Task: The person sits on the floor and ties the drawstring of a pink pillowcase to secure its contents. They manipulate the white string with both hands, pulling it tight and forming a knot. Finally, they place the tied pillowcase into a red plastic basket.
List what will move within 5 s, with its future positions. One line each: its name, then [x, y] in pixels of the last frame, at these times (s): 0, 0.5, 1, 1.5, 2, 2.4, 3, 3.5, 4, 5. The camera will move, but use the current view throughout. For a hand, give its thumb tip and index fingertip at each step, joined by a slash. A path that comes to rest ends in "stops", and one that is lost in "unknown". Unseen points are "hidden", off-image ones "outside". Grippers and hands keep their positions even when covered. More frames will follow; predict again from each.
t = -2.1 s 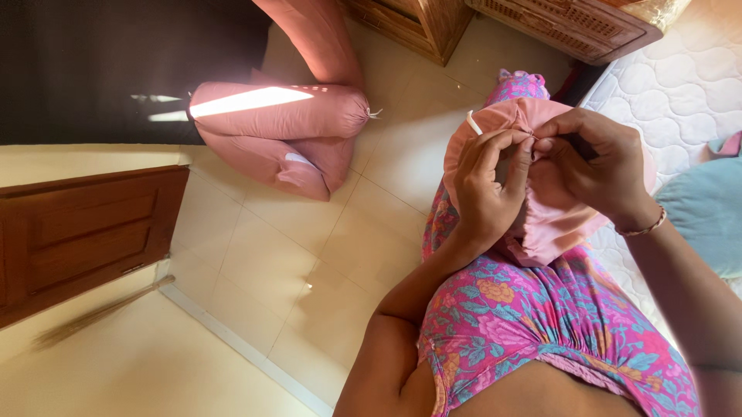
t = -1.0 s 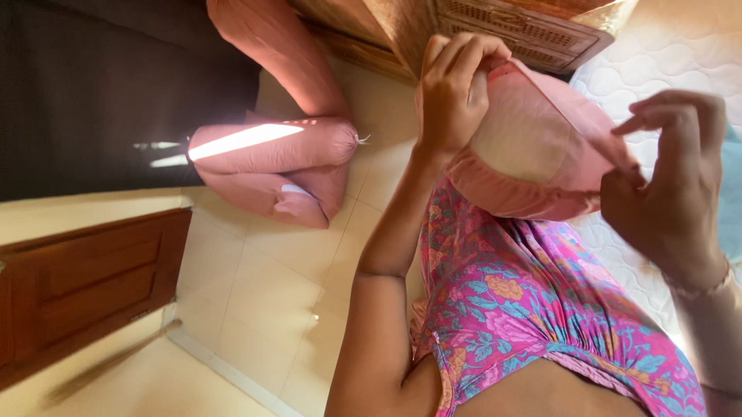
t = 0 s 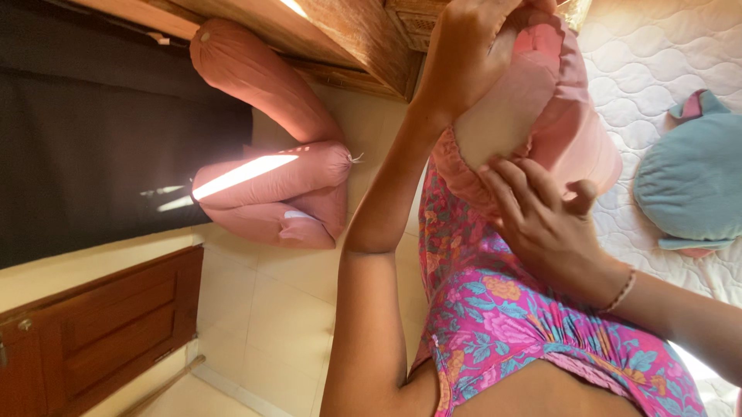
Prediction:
pink bolster pillow in drawstring pillowcase: [536, 127] [527, 160] [492, 179] [483, 170] [489, 171] [491, 169] [485, 166] [487, 166] [486, 162] [482, 159]
left hand: [515, 19]/outside [524, 50]/[534, 39] [483, 156]/[479, 145] [472, 160]/[465, 150] [467, 156]/[461, 152] [469, 161]/[464, 153] [465, 152]/[461, 145] [455, 153]/[450, 148] [455, 151]/[456, 155] [459, 148]/[455, 138]
right hand: [503, 209]/[493, 174] [454, 275]/[432, 253] [501, 164]/[491, 148] [495, 165]/[488, 152] [490, 159]/[480, 152] [491, 154]/[478, 148] [485, 139]/[482, 142] [478, 149]/[471, 150] [475, 148]/[471, 149] [480, 147]/[484, 145]

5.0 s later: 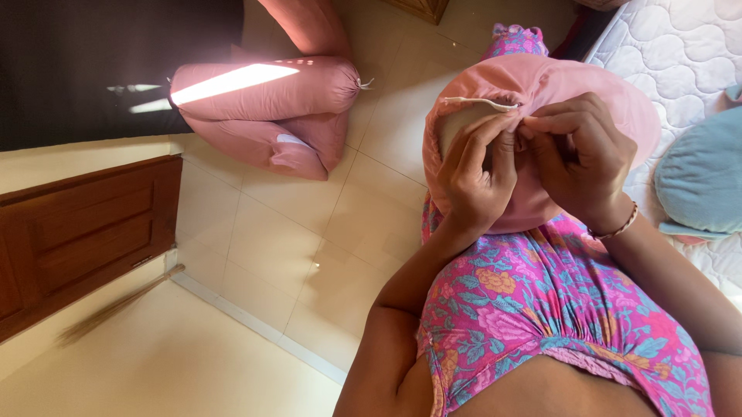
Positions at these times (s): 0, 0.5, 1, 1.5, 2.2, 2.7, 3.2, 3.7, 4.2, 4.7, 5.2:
white drawstring: [482, 102] [486, 89] [493, 84] [500, 79] [463, 80] [470, 83] [495, 68] [490, 62] [482, 76] [487, 75] [527, 74]
left hand: [509, 123]/[508, 111] [516, 113]/[513, 106] [534, 98]/[529, 85] [532, 115]/[531, 95] [503, 116]/[491, 103] [500, 112]/[497, 101] [514, 104]/[507, 96] [508, 100]/[501, 92] [499, 103]/[488, 94] [506, 111]/[500, 100] [515, 122]/[509, 109]
right hand: [532, 125]/[541, 125] [543, 126]/[545, 117] [561, 105]/[562, 103] [561, 118]/[561, 102] [530, 87]/[526, 85] [520, 98]/[518, 93] [535, 83]/[533, 89] [523, 98]/[533, 104] [532, 107]/[543, 107] [520, 109]/[534, 116] [527, 123]/[531, 119]

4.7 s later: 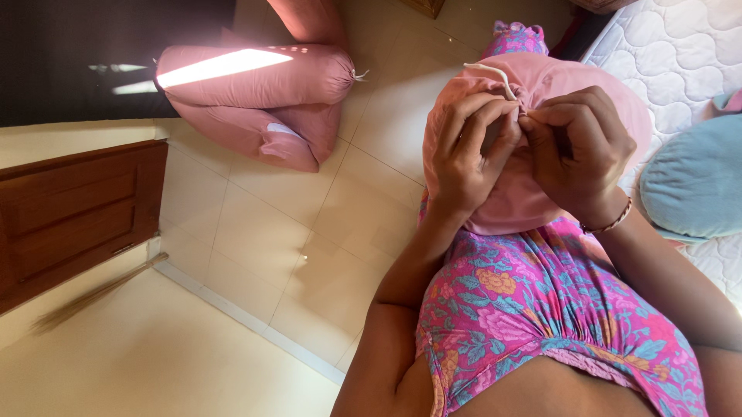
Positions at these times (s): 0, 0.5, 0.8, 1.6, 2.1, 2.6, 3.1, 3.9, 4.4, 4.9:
white drawstring: [499, 74] [539, 75] [496, 79] [492, 92] [502, 88] [497, 105] [525, 85] [556, 80] [496, 88] [529, 96]
left hand: [516, 112]/[511, 100] [525, 123]/[519, 110] [517, 120]/[514, 113] [509, 128]/[508, 123] [516, 135]/[512, 130] [538, 125]/[527, 120] [554, 131]/[552, 115] [537, 118]/[535, 118] [527, 123]/[523, 113] [535, 125]/[533, 111]
right hand: [530, 110]/[544, 118] [536, 125]/[541, 121] [544, 118]/[536, 111] [526, 142]/[533, 138] [528, 149]/[543, 145] [552, 131]/[559, 121] [576, 122]/[575, 125] [560, 134]/[567, 126] [541, 122]/[548, 109] [557, 124]/[556, 117]

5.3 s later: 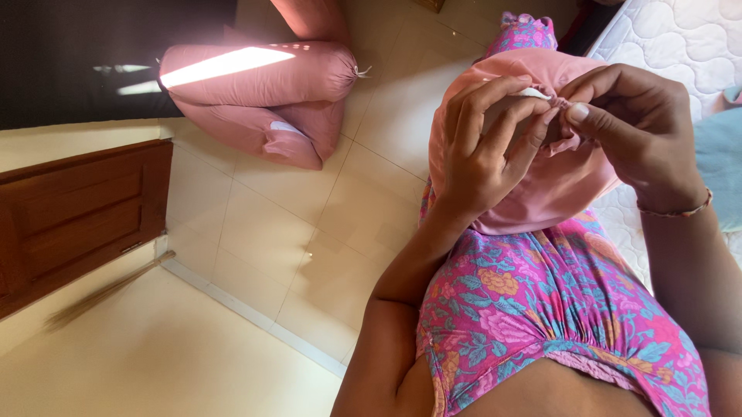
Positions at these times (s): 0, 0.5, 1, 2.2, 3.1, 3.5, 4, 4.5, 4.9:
pink bolster pillow in drawstring pillowcase: [533, 144] [539, 149] [537, 145] [526, 144] [535, 146] [532, 143] [535, 149] [530, 152] [530, 169]
white drawstring: [531, 93] [539, 96] [533, 90] [503, 99] [512, 111] [493, 113] [471, 114] [495, 103] [501, 116]
left hand: [545, 113]/[541, 100] [548, 118]/[541, 112] [539, 109]/[535, 104] [520, 128]/[509, 111] [521, 129]/[522, 119] [514, 115]/[513, 101] [503, 113]/[496, 108] [464, 89]/[466, 91] [501, 124]/[487, 124]
right hand: [573, 109]/[571, 109] [573, 130]/[572, 107] [573, 113]/[574, 103] [542, 102]/[538, 102] [539, 138]/[544, 130] [545, 109]/[537, 113] [521, 133]/[541, 105] [548, 159]/[567, 110] [513, 122]/[527, 112]

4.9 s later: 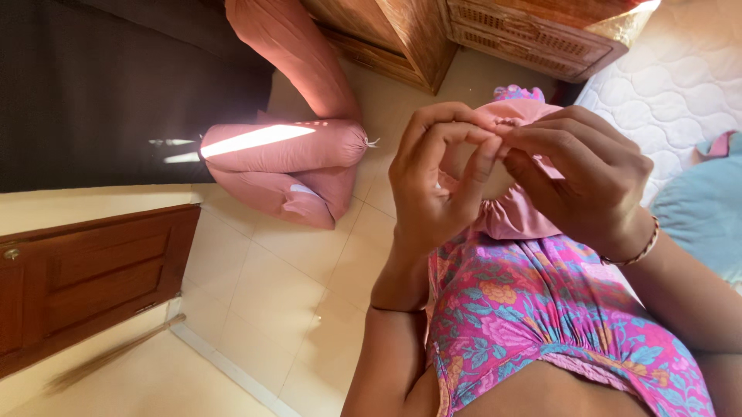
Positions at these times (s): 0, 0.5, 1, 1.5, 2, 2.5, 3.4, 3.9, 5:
pink bolster pillow in drawstring pillowcase: [519, 176] [533, 177] [537, 178] [543, 180] [575, 162] [604, 112] [592, 188] [623, 198] [672, 238]
white drawstring: [493, 137] [514, 155] [519, 162] [538, 153] [515, 131] [509, 135] [547, 170] outside [642, 188]
left hand: [494, 142]/[482, 143] [508, 162]/[508, 157] [508, 167]/[512, 159] [542, 163]/[546, 120] [506, 127]/[517, 132] [509, 125]/[504, 130] [523, 184]/[503, 124] [640, 196]/[641, 180] [680, 219]/[718, 194]
right hand: [503, 143]/[512, 132] [524, 170]/[516, 158] [530, 173]/[518, 171] [572, 144]/[571, 134] [627, 57]/[631, 64] [619, 14]/[619, 13] [559, 169]/[548, 154] outside/[719, 194] [655, 224]/[680, 218]

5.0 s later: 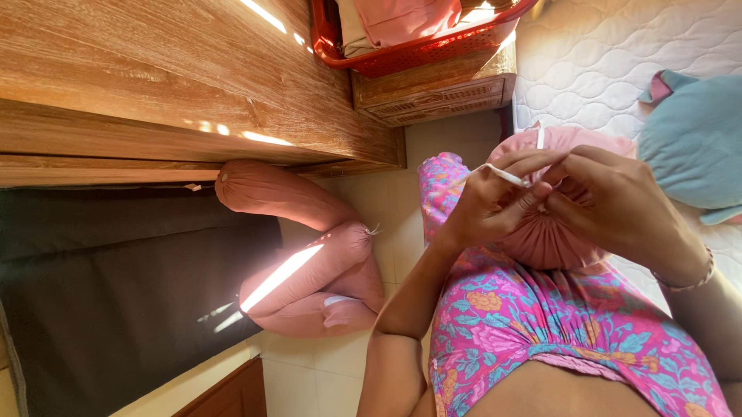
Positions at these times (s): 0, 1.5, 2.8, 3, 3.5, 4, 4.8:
pink bolster pillow in drawstring pillowcase: [554, 203] [724, 193] [651, 207] [607, 208] [616, 194] [618, 193] [629, 195]
white drawstring: [510, 177] [665, 177] [638, 217] [600, 221] [609, 210] [626, 215] [630, 206]
left hand: [544, 188]/[553, 159] [680, 212]/[634, 208] [598, 190]/[596, 183] [554, 190]/[552, 178] [568, 221]/[560, 206] [612, 211]/[632, 201] [609, 190]/[605, 168]
right hand: [543, 196]/[557, 182] [688, 210]/[684, 209] [707, 228]/[708, 217] [692, 230]/[692, 223] [726, 232]/[701, 242] [633, 211]/[643, 189] [624, 224]/[626, 183]

